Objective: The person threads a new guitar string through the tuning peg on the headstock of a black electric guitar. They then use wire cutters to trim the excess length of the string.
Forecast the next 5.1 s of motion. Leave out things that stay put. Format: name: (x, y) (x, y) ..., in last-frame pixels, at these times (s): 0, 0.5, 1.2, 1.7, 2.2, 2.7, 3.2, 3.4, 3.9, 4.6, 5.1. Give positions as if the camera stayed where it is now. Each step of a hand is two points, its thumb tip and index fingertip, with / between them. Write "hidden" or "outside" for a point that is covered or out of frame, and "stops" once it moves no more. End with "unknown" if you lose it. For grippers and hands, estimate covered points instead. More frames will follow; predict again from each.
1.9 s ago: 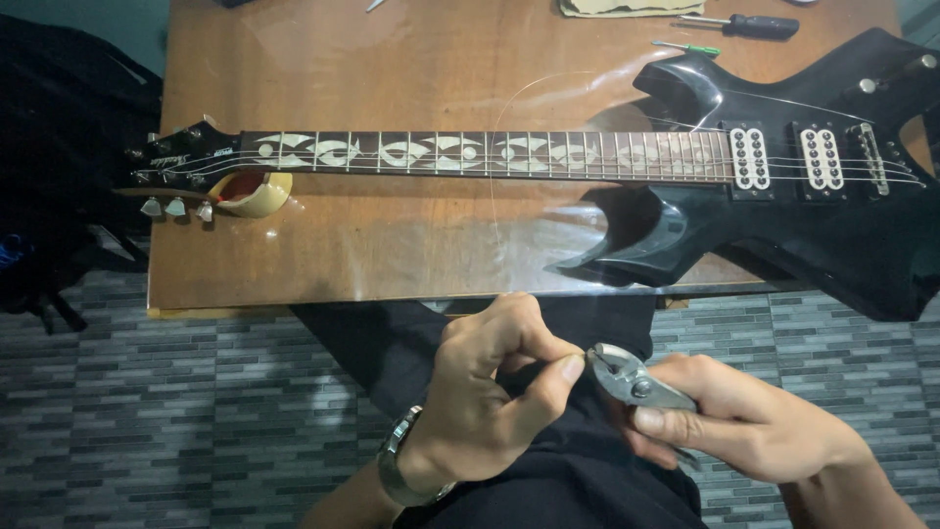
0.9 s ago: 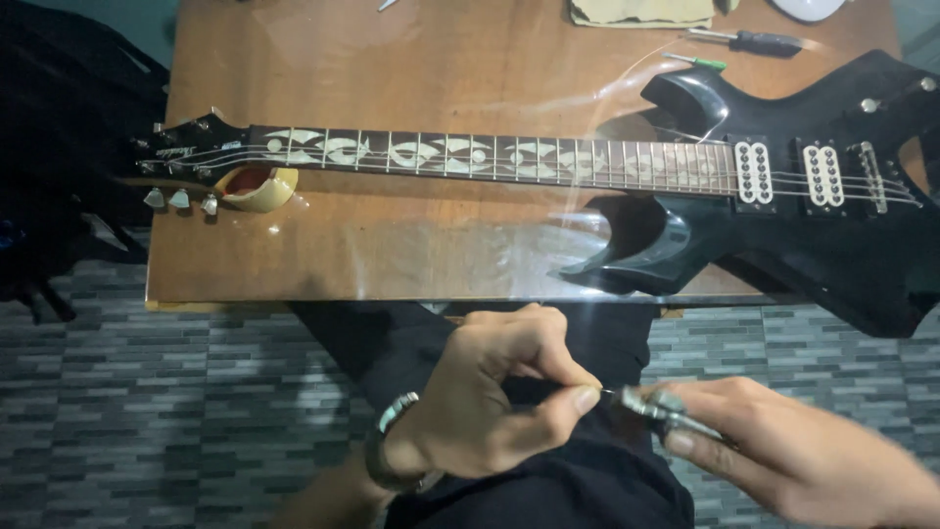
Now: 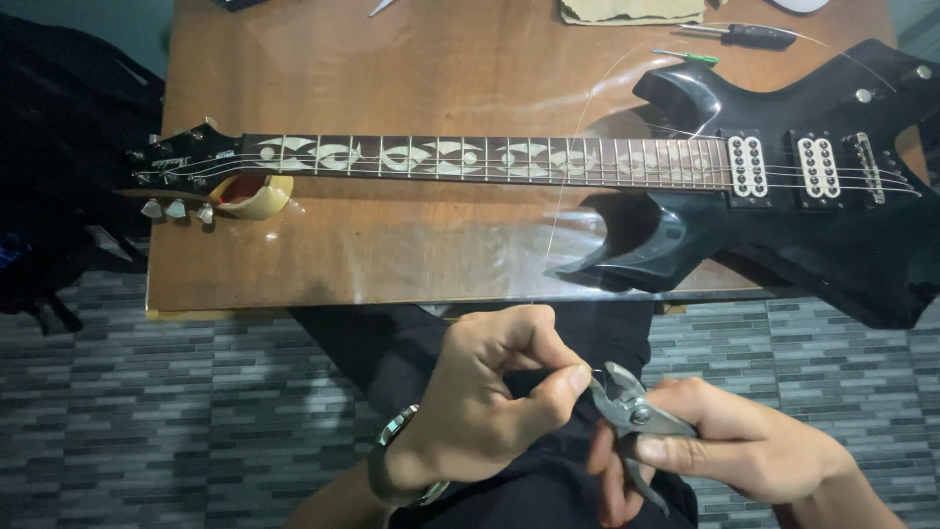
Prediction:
silver metal pliers: (636, 414) (634, 416) (642, 421) (642, 417) (623, 362) (623, 372) (629, 401) (628, 399) (632, 385) (627, 360) (633, 351)
loose thin guitar string: (586, 106) (586, 94) (582, 130) (600, 143) (608, 136) (606, 113) (678, 162) (628, 128) (616, 148) (587, 125) (576, 128)
left hand: (581, 369)/(561, 390) (578, 375)/(556, 394) (582, 383)/(561, 403) (583, 386)/(563, 404) (569, 380)/(551, 404) (570, 379)/(549, 405) (591, 412)/(566, 430) (589, 411)/(565, 430) (592, 410)/(579, 423) (596, 395)/(588, 407) (603, 386)/(591, 408)
right hand: (632, 445)/(602, 487) (632, 448)/(609, 489) (641, 452)/(637, 503) (654, 445)/(642, 489) (662, 355)/(639, 308) (640, 360)/(648, 314) (644, 337)/(636, 330) (636, 335)/(637, 331) (627, 317)/(630, 318) (621, 306)/(622, 298) (625, 300)/(628, 293)

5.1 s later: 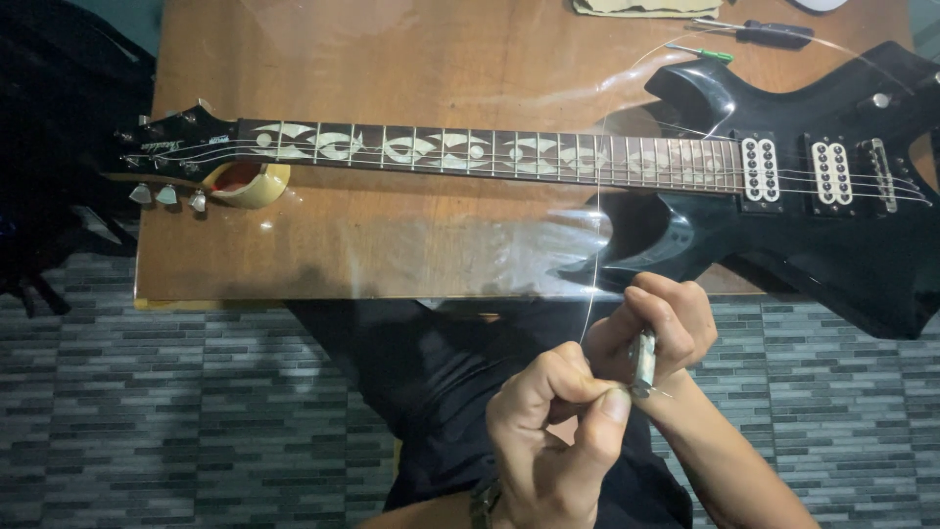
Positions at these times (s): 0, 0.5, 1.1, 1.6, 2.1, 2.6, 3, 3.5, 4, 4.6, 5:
silver metal pliers: (645, 359) (641, 361) (637, 393) (638, 395) (645, 394) (640, 390) (648, 412) (654, 396) (649, 392) (651, 387) (651, 405)
loose thin guitar string: (598, 125) (626, 121) (558, 143) (575, 132) (589, 131) (594, 123) (610, 121) (597, 127) (590, 131) (567, 129) (552, 135)
left hand: (618, 398)/(604, 419) (615, 401)/(600, 425) (622, 423)/(624, 427) (625, 426)/(623, 438) (630, 424)/(619, 437) (626, 425)/(614, 441) (630, 438)/(614, 460) (627, 444)/(610, 459) (622, 433)/(606, 454) (623, 423)/(604, 441) (636, 426)/(629, 433)
right hand: (639, 306)/(641, 299) (618, 327)/(630, 312) (600, 369)/(598, 342) (605, 363)/(608, 332) (612, 353)/(611, 336) (611, 350)/(613, 341) (615, 370)/(612, 358) (619, 367)/(627, 329) (621, 358)/(631, 335) (611, 355)/(615, 324) (615, 380)/(604, 373)

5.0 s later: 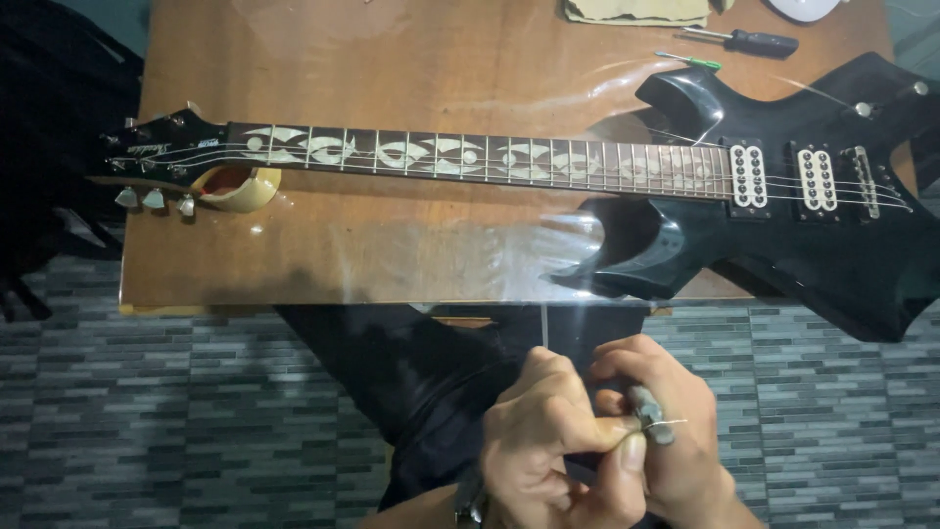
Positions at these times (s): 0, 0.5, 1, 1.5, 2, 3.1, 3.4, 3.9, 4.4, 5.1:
silver metal pliers: (646, 408) (644, 407) (670, 414) (670, 430) (654, 413) (648, 394) (648, 394) (650, 404) (640, 384) (641, 362)
loose thin guitar string: (551, 140) (563, 141) (490, 162) (445, 161) (439, 164) (463, 145) (464, 147) (465, 148) (487, 152) (512, 118)
left hand: (634, 431)/(627, 437) (633, 431)/(620, 447) (631, 410)/(628, 424) (629, 402)/(637, 412) (616, 385)/(619, 400) (617, 386)/(626, 385) (614, 389)/(618, 382) (617, 393)/(622, 394) (614, 381)/(589, 409) (614, 379)/(600, 390)
right hand: (611, 383)/(599, 376) (605, 380)/(602, 381) (630, 429)/(596, 429) (689, 524)/(635, 435) (639, 454)/(615, 460) (633, 425)/(608, 391) (615, 400)/(634, 445) (633, 433)/(609, 414) (618, 399)/(646, 387) (612, 353)/(595, 311)

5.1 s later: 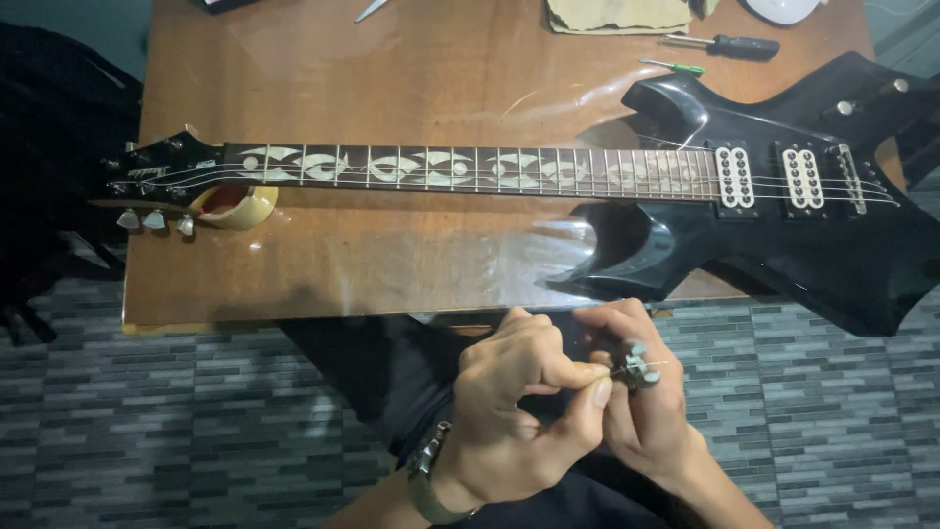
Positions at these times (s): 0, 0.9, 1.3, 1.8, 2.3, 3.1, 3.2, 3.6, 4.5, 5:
silver metal pliers: (632, 363) (630, 384) (630, 390) (633, 395) (632, 386) (645, 385) (646, 386) (644, 391) (649, 399) (638, 388)
loose thin guitar string: (492, 132) (507, 125) (498, 118) (513, 122) (503, 123) (453, 148) (449, 151) (470, 144) (455, 142) (422, 165)
left hand: (601, 380)/(587, 391) (589, 397)/(552, 410) (588, 390)/(563, 409) (596, 379)/(582, 395) (596, 373)/(574, 390) (601, 370)/(618, 353) (598, 369)/(617, 359) (608, 374)/(609, 382) (602, 413)/(619, 365) (603, 366)/(612, 364)
right hand: (603, 356)/(585, 315) (593, 364)/(593, 355) (602, 392)/(573, 390) (599, 405)/(586, 433) (605, 391)/(620, 430) (608, 391)/(634, 439) (611, 396)/(639, 443) (616, 395)/(603, 415) (605, 394)/(610, 431) (604, 405)/(606, 454)

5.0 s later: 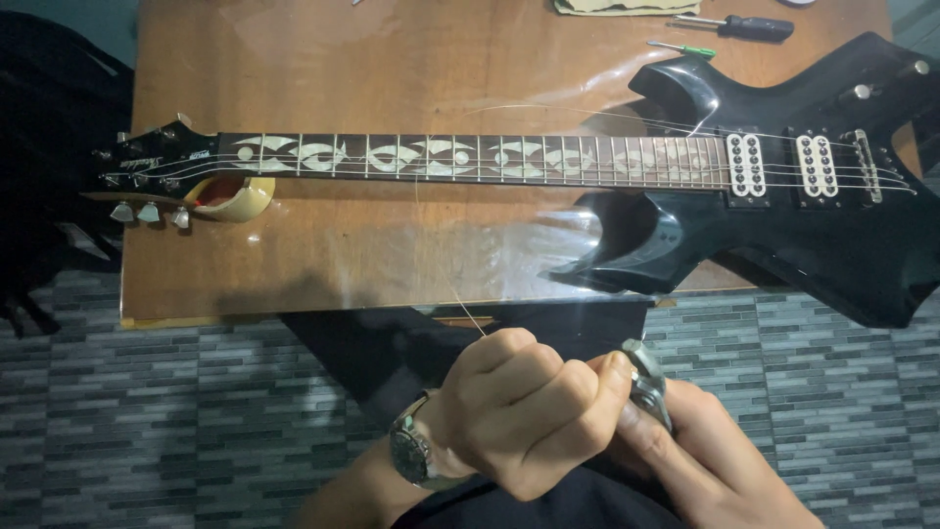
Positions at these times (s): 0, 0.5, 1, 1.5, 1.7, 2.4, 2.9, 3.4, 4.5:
silver metal pliers: (648, 385) (646, 385) (646, 367) (650, 385) (648, 381) (652, 366) (642, 348) (637, 334) (649, 365)
loose thin guitar string: (423, 154) (418, 155) (449, 139) (460, 128) (462, 129) (465, 125) (458, 125) (471, 115) (426, 129)
left hand: (614, 366)/(624, 365) (611, 379)/(614, 373) (600, 375)/(608, 364) (613, 382)/(598, 385) (612, 383)/(597, 385) (617, 372)/(604, 377) (597, 353)/(589, 358) (610, 351)/(598, 358) (613, 357)/(609, 362)
right hand: (612, 403)/(614, 452) (610, 375)/(600, 383) (613, 352)/(606, 336) (609, 383)/(577, 367) (608, 383)/(596, 393) (613, 335)/(623, 325) (615, 352)/(577, 325) (603, 332)/(575, 306) (618, 368)/(621, 408)

